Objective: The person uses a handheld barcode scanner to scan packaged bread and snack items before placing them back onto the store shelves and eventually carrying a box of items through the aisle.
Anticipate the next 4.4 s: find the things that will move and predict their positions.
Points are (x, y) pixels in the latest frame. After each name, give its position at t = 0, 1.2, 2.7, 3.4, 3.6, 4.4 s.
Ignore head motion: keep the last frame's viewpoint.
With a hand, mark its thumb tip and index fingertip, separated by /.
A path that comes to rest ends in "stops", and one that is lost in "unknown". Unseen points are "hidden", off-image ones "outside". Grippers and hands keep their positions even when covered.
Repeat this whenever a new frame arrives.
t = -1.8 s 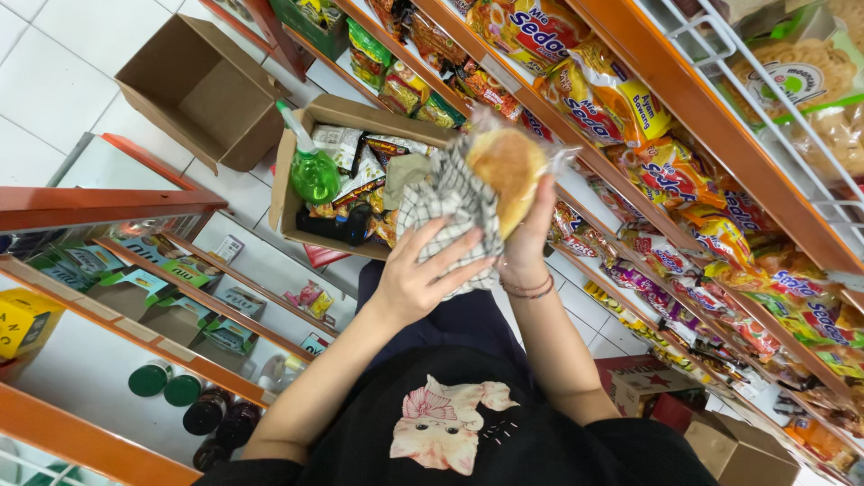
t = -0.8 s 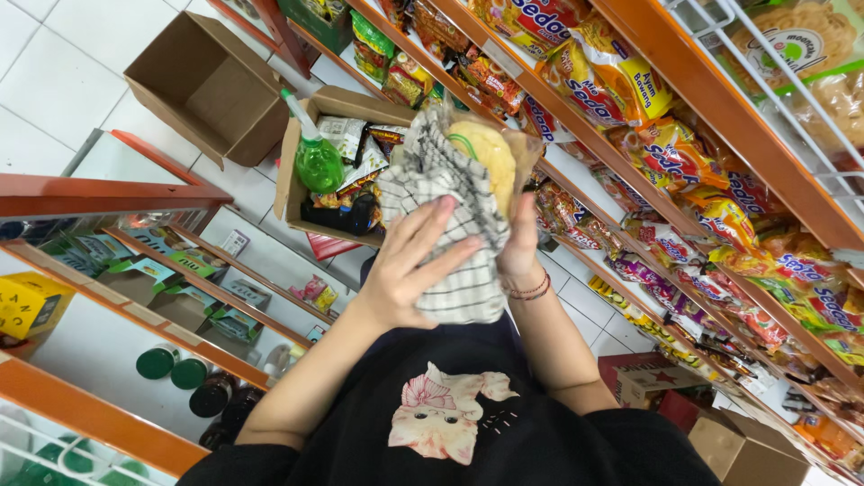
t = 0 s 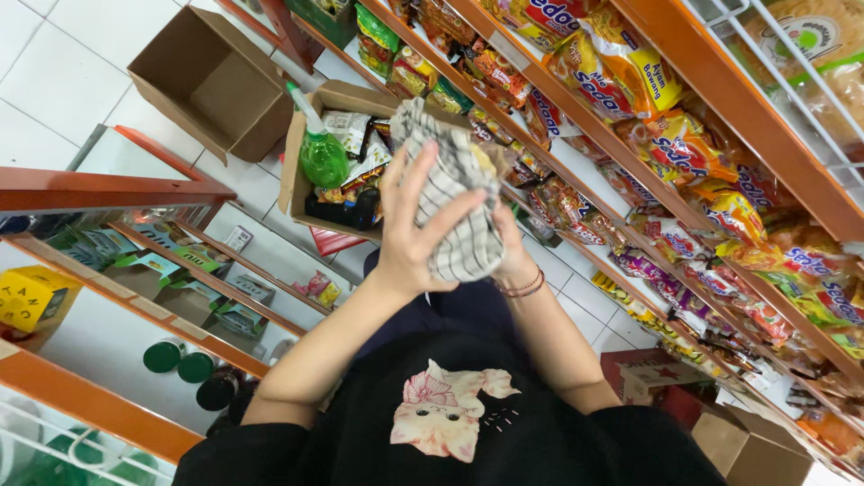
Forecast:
bread bun in clear wrapper with green label: (483, 165) (516, 248) outside outside outside outside
white checkered cloth: (448, 192) (433, 155) stops
left hand: (482, 266)/(474, 195) (493, 222)/(502, 207) outside outside outside outside
right hand: (494, 199)/(450, 174) (550, 236)/(522, 236) outside outside outside outside

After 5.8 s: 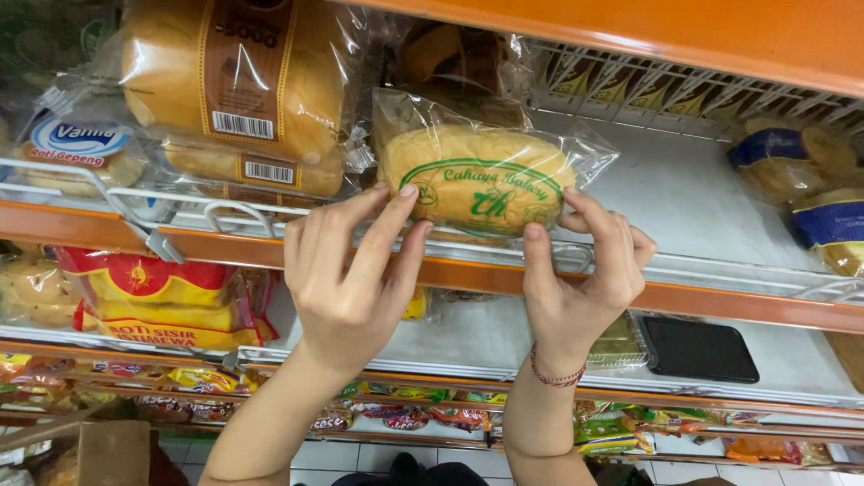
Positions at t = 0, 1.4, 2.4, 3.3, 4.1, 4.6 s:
cardboard box of snacks and cleaning supplies: (74, 456) (74, 456) (74, 456) (74, 456) outside outside
left hand: (420, 224)/(407, 187) (405, 228)/(379, 205) outside outside outside outside
right hand: (530, 219)/(569, 194) (559, 234)/(619, 228) outside (61, 483)/(52, 482) (108, 468)/(104, 465) (133, 468)/(150, 454)

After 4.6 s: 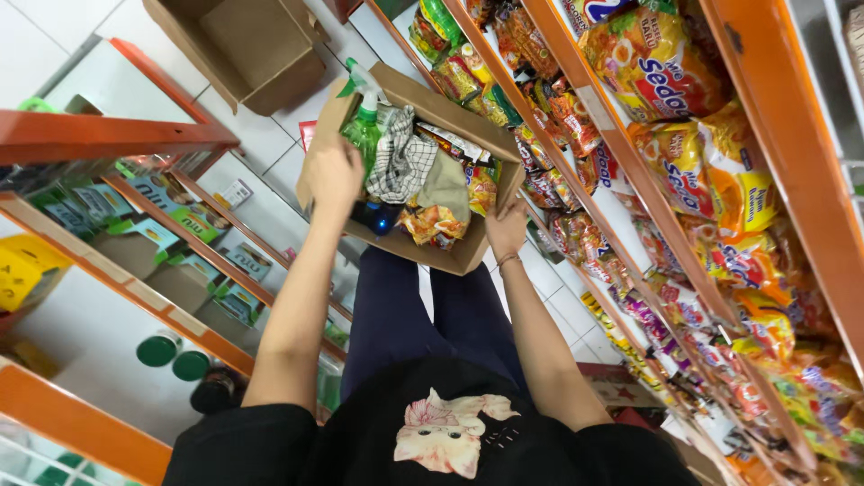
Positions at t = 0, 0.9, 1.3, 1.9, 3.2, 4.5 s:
white checkered cloth: (401, 159) (410, 168) (403, 168) (436, 247) (596, 428) (572, 398)
cardboard box of snacks and cleaning supplies: (416, 173) (424, 182) (421, 183) (444, 256) (559, 424) (533, 396)
left hand: (351, 147)/(345, 145) (343, 156)/(332, 155) (337, 161)/(338, 150) (365, 236)/(349, 234) (555, 352)/(540, 335) (546, 332)/(534, 314)
right hand: (492, 201)/(511, 201) (503, 209)/(502, 220) (495, 210)/(495, 222) (527, 294)/(526, 306) outside outside

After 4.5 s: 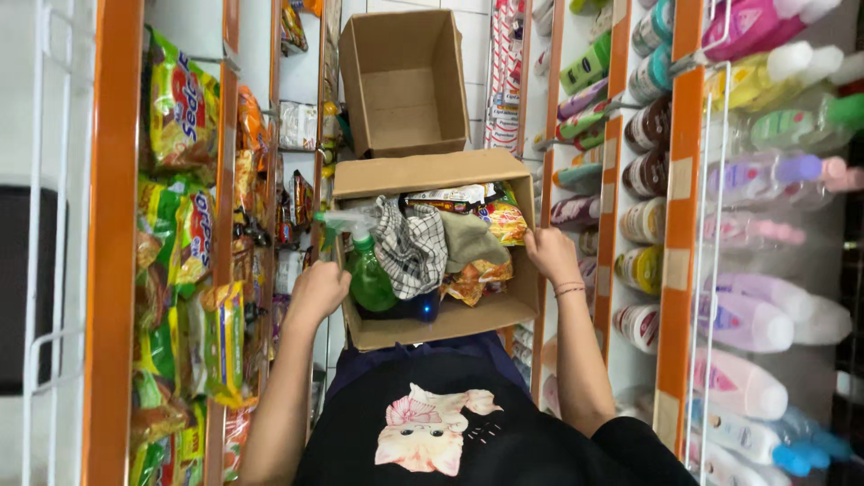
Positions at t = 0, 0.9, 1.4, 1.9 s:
white checkered cloth: (409, 247) (368, 209) (358, 188) (343, 179)
cardboard box of snacks and cleaning supplies: (435, 251) (398, 216) (389, 202) (378, 185)
left hand: (347, 274)/(334, 283) (300, 237)/(286, 243) (286, 213)/(273, 218) (276, 201)/(270, 210)
right hand: (518, 223)/(531, 237) (488, 199)/(501, 210) (484, 188)/(493, 200) (475, 162)/(483, 176)

